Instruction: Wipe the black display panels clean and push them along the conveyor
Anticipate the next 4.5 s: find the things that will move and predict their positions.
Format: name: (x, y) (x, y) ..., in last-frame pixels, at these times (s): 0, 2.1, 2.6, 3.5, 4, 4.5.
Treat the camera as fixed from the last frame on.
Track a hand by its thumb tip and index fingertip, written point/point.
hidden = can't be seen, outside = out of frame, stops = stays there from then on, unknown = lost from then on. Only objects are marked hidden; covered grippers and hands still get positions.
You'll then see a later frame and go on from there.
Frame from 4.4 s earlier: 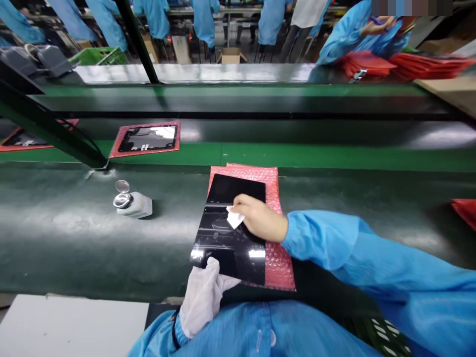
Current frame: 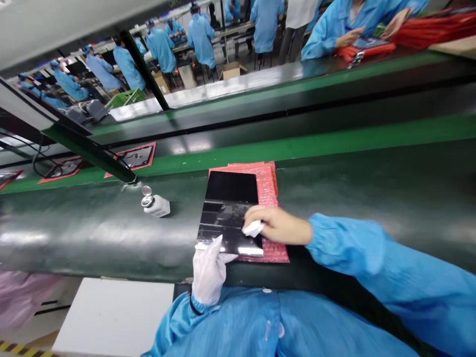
white wiping cloth: (253, 228) (293, 224) (297, 212) (154, 201) (175, 174) (231, 187)
black display panel: (230, 213) (216, 146) (173, 154) stops
pink bubble-wrap sleeve: (251, 213) (216, 149) (173, 156) stops
left hand: (221, 254)/(223, 238) (209, 133)/(208, 135) (223, 117)/(220, 98) (161, 256)/(161, 250) (176, 256)/(172, 247) (226, 246)/(228, 232)
right hand: (260, 224)/(245, 233) (292, 221)/(278, 217) (294, 208)/(289, 208) (158, 199)/(153, 203) (161, 177)/(165, 176) (232, 180)/(225, 183)

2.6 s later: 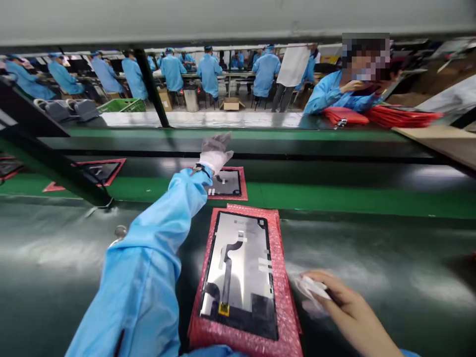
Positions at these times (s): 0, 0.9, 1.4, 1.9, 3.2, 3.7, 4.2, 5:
white wiping cloth: (312, 292) (128, 242) (166, 219) (229, 233) (248, 270) (238, 315) (261, 228) (228, 216)
left hand: (229, 153)/(228, 134) (119, 339)/(120, 324) (142, 347)/(139, 334) (219, 334)/(224, 311) (218, 337)/(224, 313) stops
right hand: (309, 287)/(300, 281) (134, 240)/(126, 244) (146, 222)/(152, 218) (230, 224)/(221, 227) (256, 265)/(242, 268) (245, 278)/(233, 286) (260, 239)/(251, 241) (232, 214)/(226, 216)

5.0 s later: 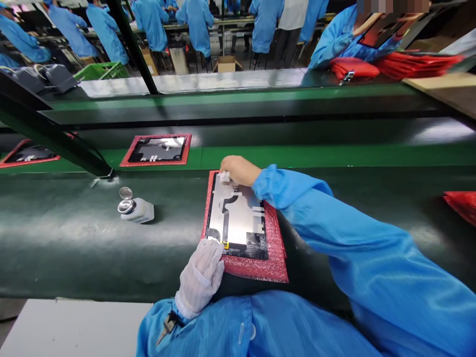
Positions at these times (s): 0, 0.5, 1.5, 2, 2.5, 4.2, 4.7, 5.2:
white wiping cloth: (225, 178) (267, 179) (276, 247) (261, 227) (249, 220) (204, 268) (207, 252) (216, 248)
black display panel: (237, 215) (237, 215) (203, 174) (227, 217) (227, 223) hidden (234, 219) (233, 220)
left hand: (218, 263)/(224, 247) (225, 257)/(227, 244) (216, 217)/(216, 206) (224, 248)/(224, 245) (226, 272)/(226, 273) unknown
right hand: (229, 175)/(224, 177) (267, 175)/(263, 182) (270, 247)/(267, 239) (262, 227)/(254, 227) (249, 214)/(243, 219) (203, 257)/(197, 264) (208, 255)/(208, 259) (215, 239)/(214, 246)

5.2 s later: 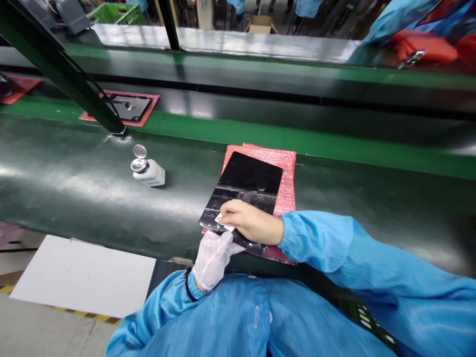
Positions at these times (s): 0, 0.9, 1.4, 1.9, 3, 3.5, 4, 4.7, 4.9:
white wiping cloth: (224, 221) (251, 231) (259, 243) (289, 242) (287, 224) (298, 213) (319, 223) (188, 167) (140, 161)
black display panel: (242, 197) (235, 197) (234, 194) hidden (234, 194) (230, 155) (227, 119) stops
pink bubble-wrap sleeve: (260, 203) (260, 203) (260, 203) (260, 203) (236, 197) (233, 154) (231, 121) stops
right hand: (224, 212)/(222, 219) (256, 224)/(246, 227) (269, 233)/(251, 233) (295, 237)/(274, 230) (280, 216)/(274, 185) (294, 208)/(277, 181) (317, 215)/(306, 202) (180, 167)/(178, 163) (143, 163)/(141, 161)

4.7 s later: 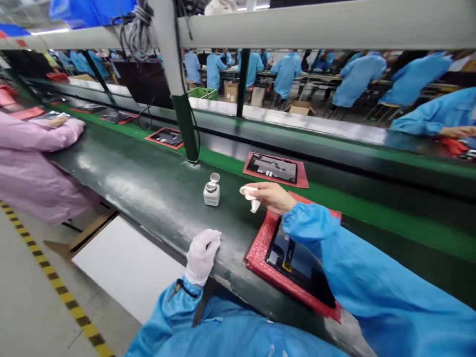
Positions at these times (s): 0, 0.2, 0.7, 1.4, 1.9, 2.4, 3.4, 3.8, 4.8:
white wiping cloth: (251, 196) (212, 183) (214, 188) (211, 189) (251, 187) (288, 217) (290, 258) (325, 234) (310, 266)
left hand: (215, 239)/(219, 234) (219, 245)/(223, 238) (220, 246)/(224, 240) (219, 245)/(221, 239) (221, 247)/(224, 241) (281, 282)/(285, 268) (271, 276)/(286, 267) (267, 276)/(284, 266) (297, 290)/(301, 267)
right hand: (246, 194)/(242, 191) (214, 185)/(212, 183) (215, 190)/(211, 194) (214, 192)/(212, 194) (241, 182)/(233, 181) (293, 223)/(284, 217) (304, 259)/(288, 246) (323, 255)/(307, 240) (326, 273)/(304, 262)

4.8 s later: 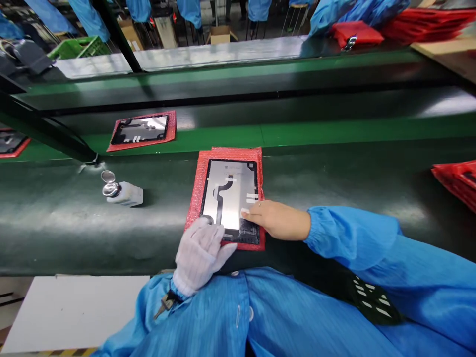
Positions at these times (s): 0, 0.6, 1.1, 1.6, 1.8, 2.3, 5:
white wiping cloth: (245, 212) (295, 193) (216, 231) (229, 234) (234, 222) (222, 228) (275, 238)
black display panel: (231, 200) (223, 175) (215, 202) (220, 210) (220, 208) (220, 208) (189, 193)
left hand: (234, 243)/(230, 224) (233, 199)/(221, 185) (202, 230)/(180, 211) (199, 227)/(201, 222) (198, 226)/(200, 221) (199, 228)/(200, 218) (182, 243)/(184, 226)
right hand: (256, 212)/(241, 211) (293, 191)/(276, 182) (228, 230)/(214, 226) (239, 231)/(228, 227) (243, 228)/(233, 225) (235, 215)/(225, 212) (291, 245)/(267, 242)

